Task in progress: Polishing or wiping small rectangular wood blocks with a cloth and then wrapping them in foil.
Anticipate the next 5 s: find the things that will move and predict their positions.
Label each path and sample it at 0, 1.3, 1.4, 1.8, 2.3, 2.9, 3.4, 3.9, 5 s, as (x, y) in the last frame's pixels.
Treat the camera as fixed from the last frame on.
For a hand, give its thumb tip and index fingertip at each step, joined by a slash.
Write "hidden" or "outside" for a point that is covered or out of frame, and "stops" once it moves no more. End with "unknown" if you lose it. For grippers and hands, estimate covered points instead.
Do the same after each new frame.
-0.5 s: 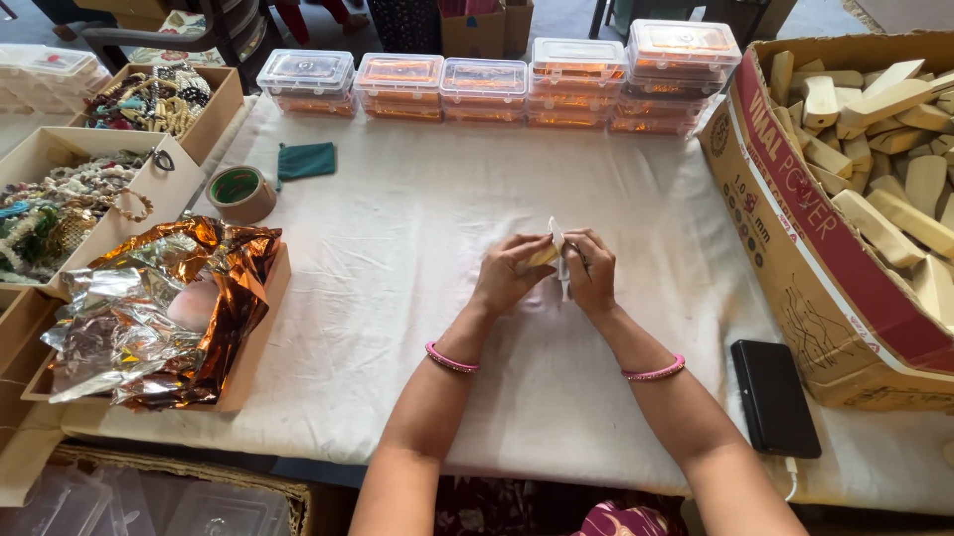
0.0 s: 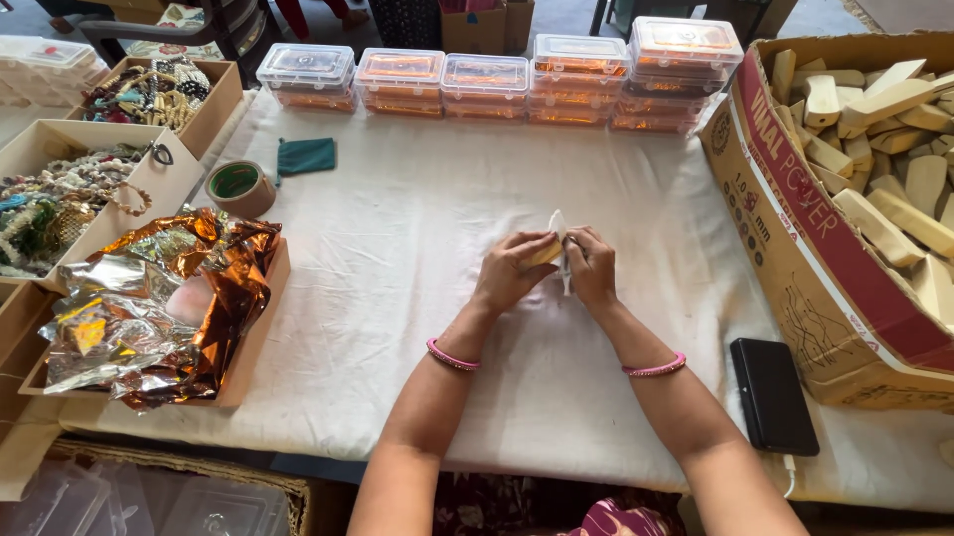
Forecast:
small rectangular wood block: (544, 252) (542, 254) (544, 252) (525, 268) (539, 258) (502, 240) (519, 268) (519, 257) (524, 268)
small white cloth: (562, 249) (561, 252) (563, 249) (539, 222) (549, 233) (528, 259) (533, 243) (535, 236) (530, 232)
left hand: (553, 270)/(554, 236) (549, 267)/(553, 233) (555, 269)/(554, 235) (512, 235)/(535, 233) (552, 268)/(542, 222) (495, 224)/(487, 206) (510, 236)/(532, 234) (513, 235)/(530, 224) (525, 240)/(538, 231)
right hand: (571, 241)/(563, 236) (572, 244)/(565, 237) (574, 244)/(567, 238) (536, 254)/(532, 226) (560, 239)/(557, 229) (530, 273)/(522, 264) (528, 267)/(523, 253) (540, 257)/(538, 228) (548, 249)/(544, 224)

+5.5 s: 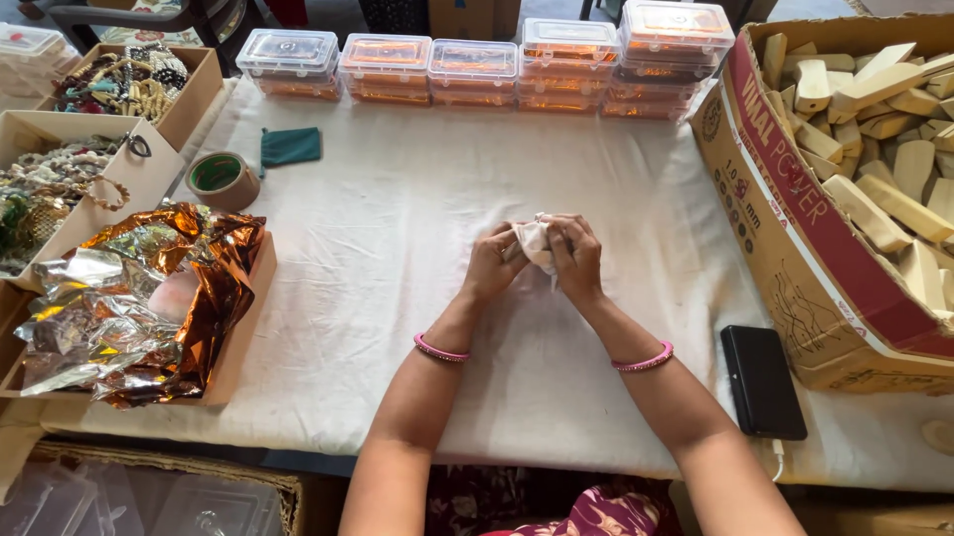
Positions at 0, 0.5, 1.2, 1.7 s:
small rectangular wood block: (516, 249) (518, 237) (488, 232) (514, 226)
small white cloth: (535, 241) (532, 223) (517, 253) (534, 247)
left hand: (533, 251)/(536, 231) (532, 240)/(523, 221) (475, 210)/(480, 197) (488, 221)/(516, 207)
right hand: (551, 225)/(543, 219) (541, 230)/(535, 213) (530, 263)/(514, 250) (494, 283)/(490, 236)

